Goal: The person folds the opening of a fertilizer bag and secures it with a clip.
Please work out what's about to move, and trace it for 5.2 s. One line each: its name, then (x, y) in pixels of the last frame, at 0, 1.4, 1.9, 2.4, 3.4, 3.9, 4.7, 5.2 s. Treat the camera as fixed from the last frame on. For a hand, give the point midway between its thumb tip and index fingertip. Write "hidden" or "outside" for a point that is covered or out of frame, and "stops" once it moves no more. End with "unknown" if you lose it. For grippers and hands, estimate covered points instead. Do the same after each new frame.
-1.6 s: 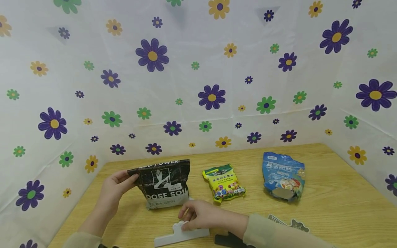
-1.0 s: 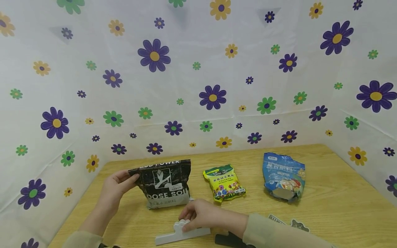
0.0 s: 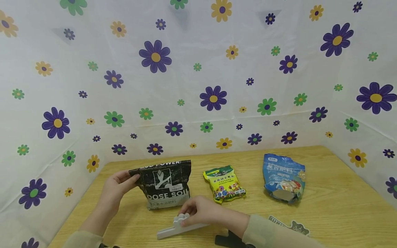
white bag clip: (182, 227) (179, 218) (179, 214) (178, 212) (177, 207) (177, 202) (173, 193) (171, 187)
right hand: (176, 214) (174, 206) (173, 202) (172, 200) (172, 195) (172, 191) (169, 183) (167, 177)

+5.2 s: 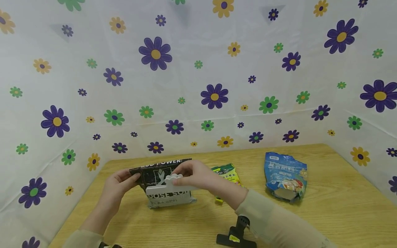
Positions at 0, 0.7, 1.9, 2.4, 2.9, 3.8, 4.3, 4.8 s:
white bag clip: (172, 186) (168, 183) (166, 172) (163, 168) (162, 164) stops
right hand: (168, 176) (165, 173) (162, 161) (159, 159) (159, 155) stops

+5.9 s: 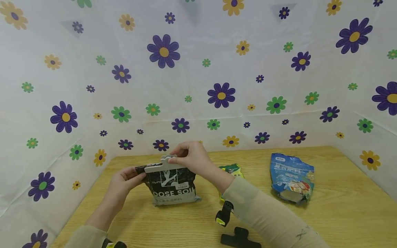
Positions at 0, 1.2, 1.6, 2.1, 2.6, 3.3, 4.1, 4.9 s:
right hand: (165, 157) (166, 161) (167, 162) (172, 162) (177, 164) (180, 166) (183, 169) (183, 170)

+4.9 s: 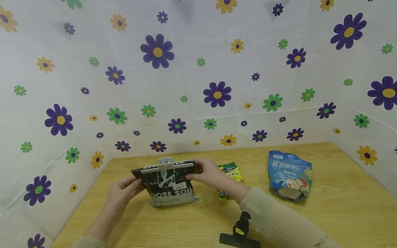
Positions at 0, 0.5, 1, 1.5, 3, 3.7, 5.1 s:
white bag clip: (166, 165) (166, 165) (167, 163) (167, 162) (168, 161) (171, 161) (175, 165)

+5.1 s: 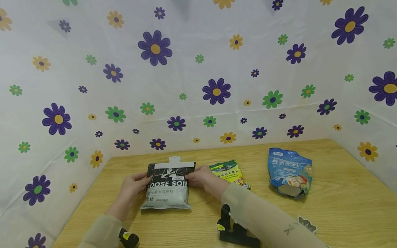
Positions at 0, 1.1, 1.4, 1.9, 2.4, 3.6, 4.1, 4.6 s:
left hand: (147, 172) (145, 172) (142, 172) (139, 171) (144, 168) (167, 163) (177, 162) (184, 160)
right hand: (184, 171) (183, 171) (184, 171) (187, 169) (190, 167) (205, 158) (212, 157) (218, 156)

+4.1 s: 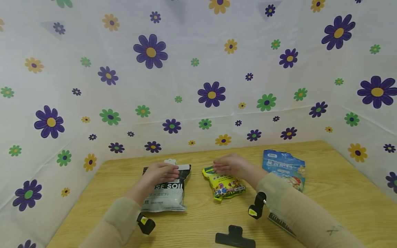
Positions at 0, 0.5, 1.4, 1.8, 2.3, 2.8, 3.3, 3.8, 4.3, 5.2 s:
left hand: (173, 165) (180, 163) (193, 165) (196, 168) (197, 169) (200, 172) (200, 174) (203, 177) stops
right hand: (207, 159) (213, 158) (224, 158) (227, 161) (229, 163) (229, 163) (229, 165) (228, 166) stops

